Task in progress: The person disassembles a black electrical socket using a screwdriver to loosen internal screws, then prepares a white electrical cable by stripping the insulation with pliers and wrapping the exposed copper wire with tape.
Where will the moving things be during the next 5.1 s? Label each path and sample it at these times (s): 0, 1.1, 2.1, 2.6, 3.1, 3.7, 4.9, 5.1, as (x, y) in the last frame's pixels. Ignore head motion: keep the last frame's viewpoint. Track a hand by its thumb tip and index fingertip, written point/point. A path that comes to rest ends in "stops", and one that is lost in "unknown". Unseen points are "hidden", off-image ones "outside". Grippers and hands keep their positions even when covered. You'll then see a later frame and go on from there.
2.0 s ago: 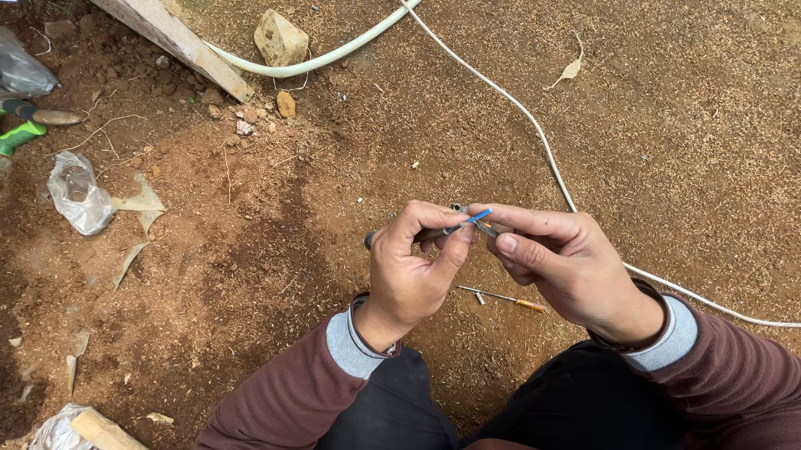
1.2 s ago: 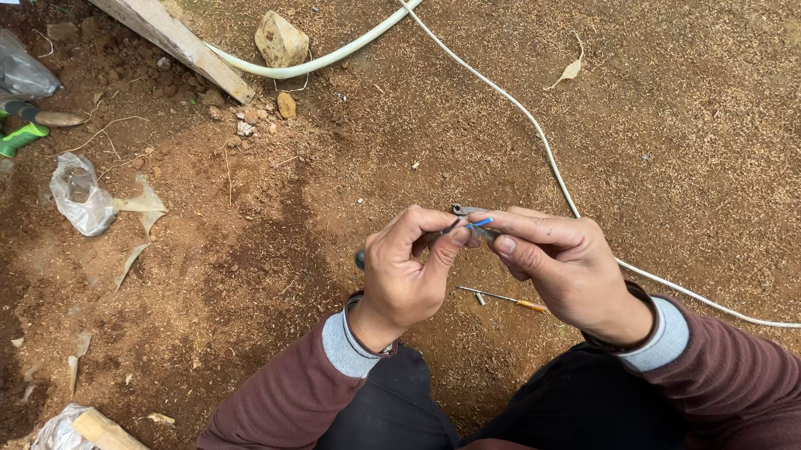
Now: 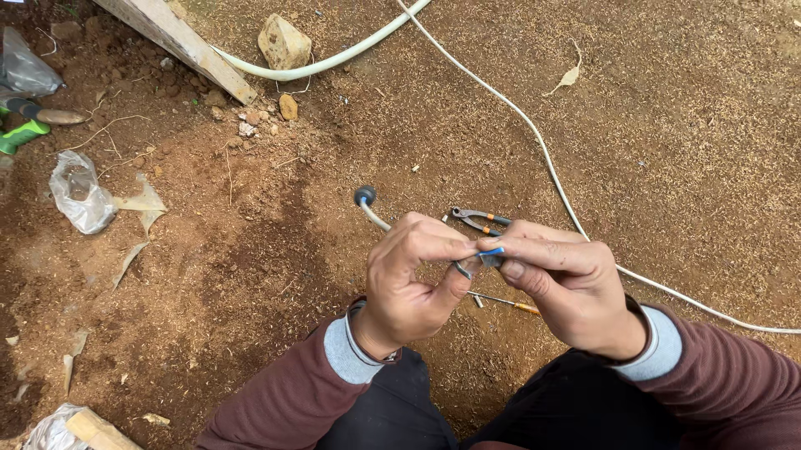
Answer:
short white cable with black socket: (383, 225) (340, 245) (427, 250) (442, 293) (439, 264) (460, 262) (438, 263) (442, 262)
blue utility knife: (496, 260) (488, 252) (555, 260) (534, 332) (576, 251) (587, 234) (544, 253) (541, 251)
left hand: (477, 270)/(464, 252) (473, 255)/(460, 238) (469, 247)/(469, 247) (485, 297)/(476, 296) (484, 262)/(488, 259) (496, 256)/(499, 243) (475, 252)/(478, 241) (479, 255)/(481, 243)
right hand: (507, 273)/(488, 247) (500, 269)/(484, 233) (496, 263)/(512, 235) (528, 304)/(509, 291) (519, 268)/(521, 242) (521, 242)/(529, 232) (539, 265)/(516, 228) (537, 264)/(517, 237)

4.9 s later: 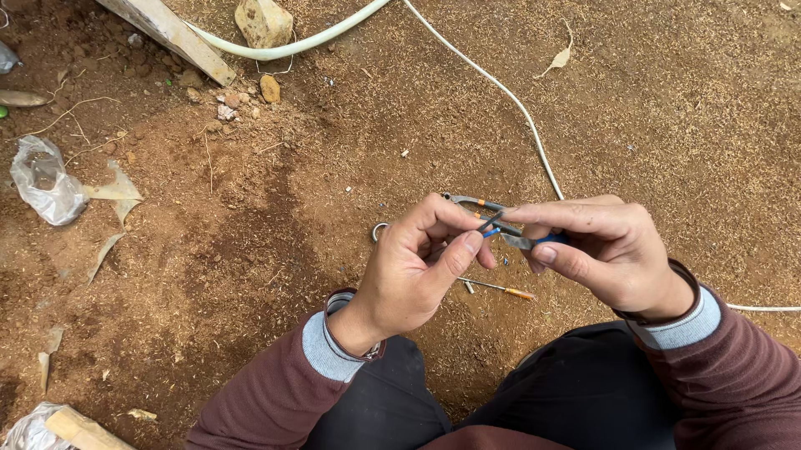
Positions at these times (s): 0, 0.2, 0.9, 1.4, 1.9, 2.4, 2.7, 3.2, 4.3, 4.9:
short white cable with black socket: (437, 254) (440, 252) (437, 254) (348, 258) (336, 263) (439, 244) (432, 247) (436, 254) stops
blue utility knife: (546, 241) (542, 239) (539, 241) (519, 241) (509, 241) (520, 247) (524, 252) (549, 238) (520, 246) (513, 250)
left hand: (475, 241)/(478, 230) (480, 245)/(481, 232) (481, 248)/(484, 234) (480, 241)/(478, 227) (477, 240)/(484, 229) (479, 237)/(475, 224) (473, 240)/(471, 231) (479, 246)/(481, 237) (495, 252)/(499, 237) (493, 255)/(488, 248)
right hand: (540, 254)/(518, 216) (538, 253)/(517, 225) (536, 255)/(515, 226) (530, 252)/(507, 220) (522, 257)/(504, 223) (518, 261)/(504, 220) (512, 268)/(504, 240) (551, 255)/(522, 221) (524, 252)/(503, 228) (519, 252)/(502, 235)

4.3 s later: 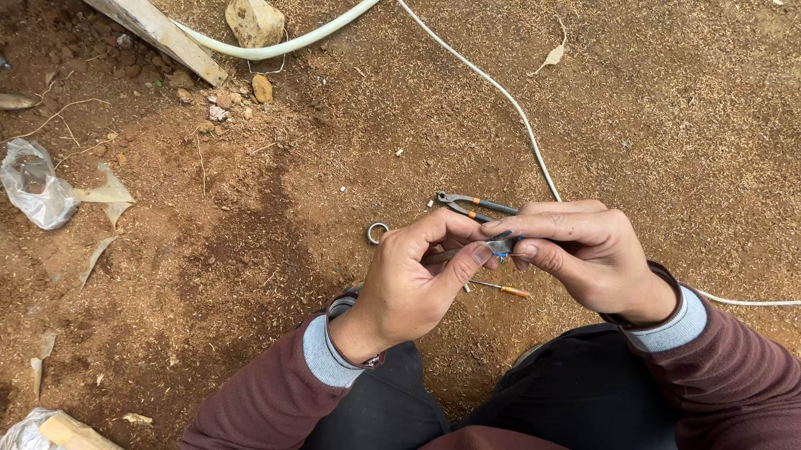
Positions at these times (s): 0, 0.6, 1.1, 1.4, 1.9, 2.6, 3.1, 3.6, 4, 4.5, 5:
short white cable with black socket: (436, 257) (433, 256) (444, 263) (450, 256) (446, 232) (446, 252) (413, 241) (431, 259) (427, 253) (423, 254) (309, 278)
blue utility knife: (511, 246) (504, 250) (506, 262) (510, 246) (513, 221) (496, 255) (548, 237) (546, 238) (541, 234) (521, 254) (578, 212)
left hand: (485, 252)/(490, 237) (484, 256)/(479, 248) (481, 264)/(494, 262) (488, 270)/(495, 246) (493, 223)/(482, 209) (472, 245)/(488, 249) (459, 234)/(460, 228) (476, 259)/(474, 256) (473, 251)/(471, 248) (466, 245)/(460, 245) (431, 239)/(428, 246)
right hand: (516, 252)/(494, 228) (511, 252)/(493, 235) (519, 262)/(501, 247) (522, 249)/(506, 231) (525, 223)/(508, 204) (508, 254)/(494, 237) (494, 267)/(494, 217) (506, 252)/(499, 246) (501, 251)/(500, 242) (483, 246)/(486, 234) (542, 197)/(536, 200)

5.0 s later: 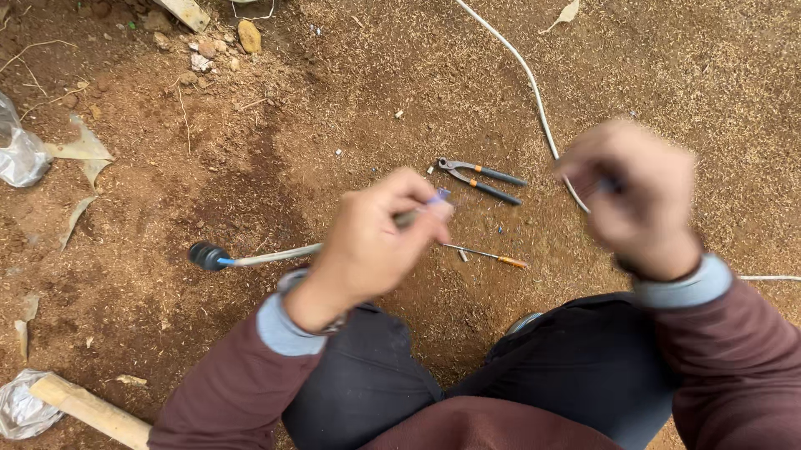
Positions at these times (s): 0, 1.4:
short white cable with black socket: (313, 249) (307, 160)
blue utility knife: (606, 184) (469, 214)
left hand: (446, 210)/(442, 217) (304, 152)/(293, 155)
right hand: (567, 167)/(561, 169) (458, 202)/(466, 190)

